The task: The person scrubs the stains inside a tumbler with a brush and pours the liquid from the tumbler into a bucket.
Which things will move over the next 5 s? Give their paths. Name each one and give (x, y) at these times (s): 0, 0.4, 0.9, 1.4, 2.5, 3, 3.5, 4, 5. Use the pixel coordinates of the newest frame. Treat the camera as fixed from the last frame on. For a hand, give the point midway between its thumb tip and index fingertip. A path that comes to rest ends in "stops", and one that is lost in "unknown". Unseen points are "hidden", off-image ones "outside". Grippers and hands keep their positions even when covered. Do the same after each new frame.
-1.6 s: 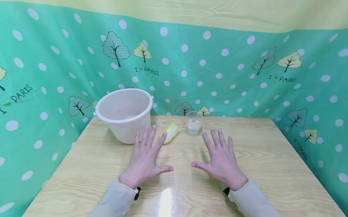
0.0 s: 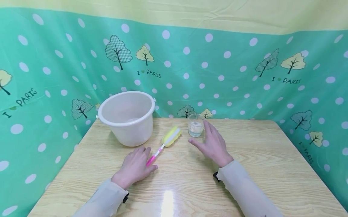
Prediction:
yellow sponge brush with pink handle: (165, 144) (165, 144) (165, 144) (164, 144) (163, 141) (163, 139) (163, 136) (166, 131) (177, 123)
left hand: (150, 159) (150, 164) (150, 166) (150, 166) (145, 155) (145, 152) (145, 150) (147, 145) (157, 134)

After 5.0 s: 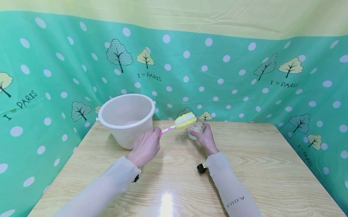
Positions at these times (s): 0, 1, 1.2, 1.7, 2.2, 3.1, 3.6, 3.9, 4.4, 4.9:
yellow sponge brush with pink handle: (177, 125) (180, 121) (181, 120) (185, 116) (190, 115) (192, 118) (194, 119) stops
left hand: (157, 137) (162, 123) (164, 118) (172, 110) (181, 104) (186, 103) (189, 106) stops

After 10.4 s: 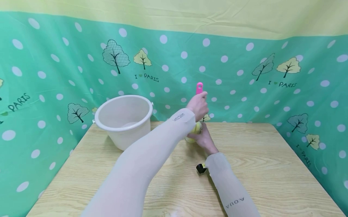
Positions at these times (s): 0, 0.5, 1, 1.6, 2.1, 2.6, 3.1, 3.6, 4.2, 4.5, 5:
left hand: (195, 111) (192, 110) (189, 109) (190, 111) (192, 110) (190, 109) (189, 108) (190, 110) (192, 108) (190, 107) (189, 109)

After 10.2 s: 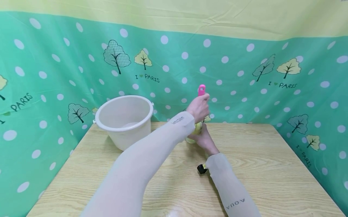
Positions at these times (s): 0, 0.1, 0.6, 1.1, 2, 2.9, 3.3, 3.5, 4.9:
yellow sponge brush with pink handle: (198, 126) (197, 126) (194, 125) (192, 125) (192, 123) (190, 123) (189, 124) (188, 124) (185, 125)
left hand: (195, 110) (194, 109) (190, 110) (189, 112) (187, 112) (178, 117) (176, 118) (175, 119) (168, 126)

